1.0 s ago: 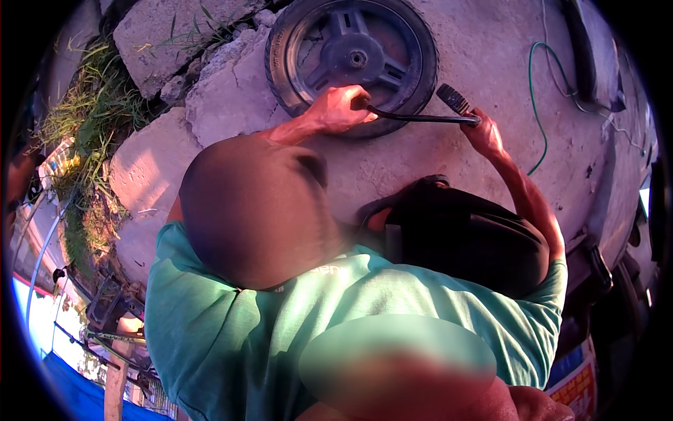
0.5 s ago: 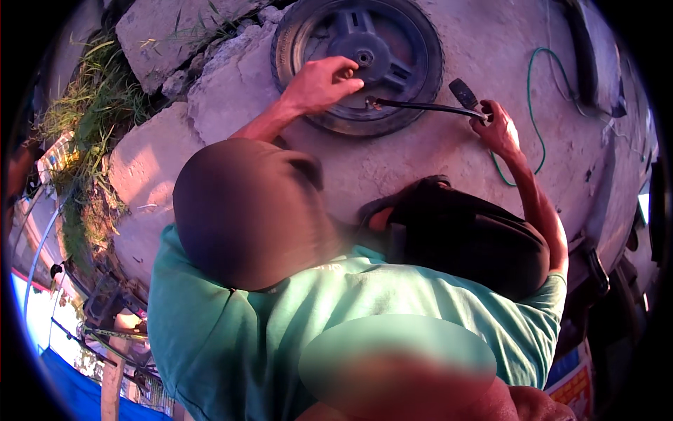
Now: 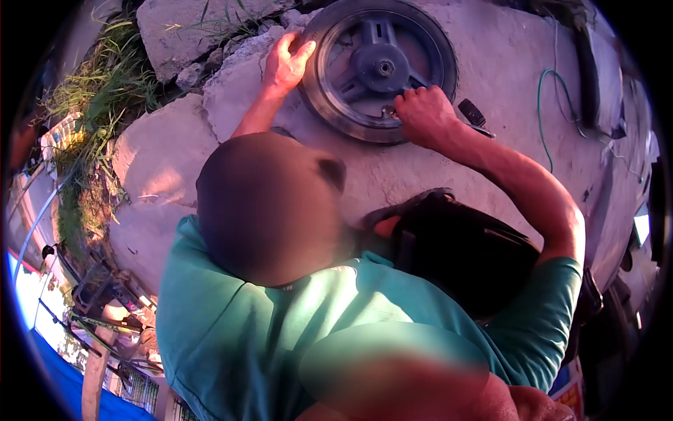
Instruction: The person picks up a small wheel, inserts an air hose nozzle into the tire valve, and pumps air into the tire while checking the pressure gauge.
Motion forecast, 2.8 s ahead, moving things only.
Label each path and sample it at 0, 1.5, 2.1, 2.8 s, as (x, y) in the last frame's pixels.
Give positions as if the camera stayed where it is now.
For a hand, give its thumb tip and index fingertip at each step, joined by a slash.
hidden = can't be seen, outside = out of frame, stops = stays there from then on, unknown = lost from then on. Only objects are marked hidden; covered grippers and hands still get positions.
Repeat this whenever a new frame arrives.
small spoked wheel with black tire: (381, 68) (382, 73) (492, 117) (518, 113)
red tire inflator with pressure gauge and air hose: (475, 119) (511, 116) hidden hidden
left hand: (314, 44)/(299, 33) (295, 32)/(311, 35) (506, 119)/(490, 83) (397, 49)/(390, 52)
right hand: (413, 119)/(409, 108) (519, 46)/(532, 35) (534, 65)/(514, 67) (564, 91)/(543, 74)

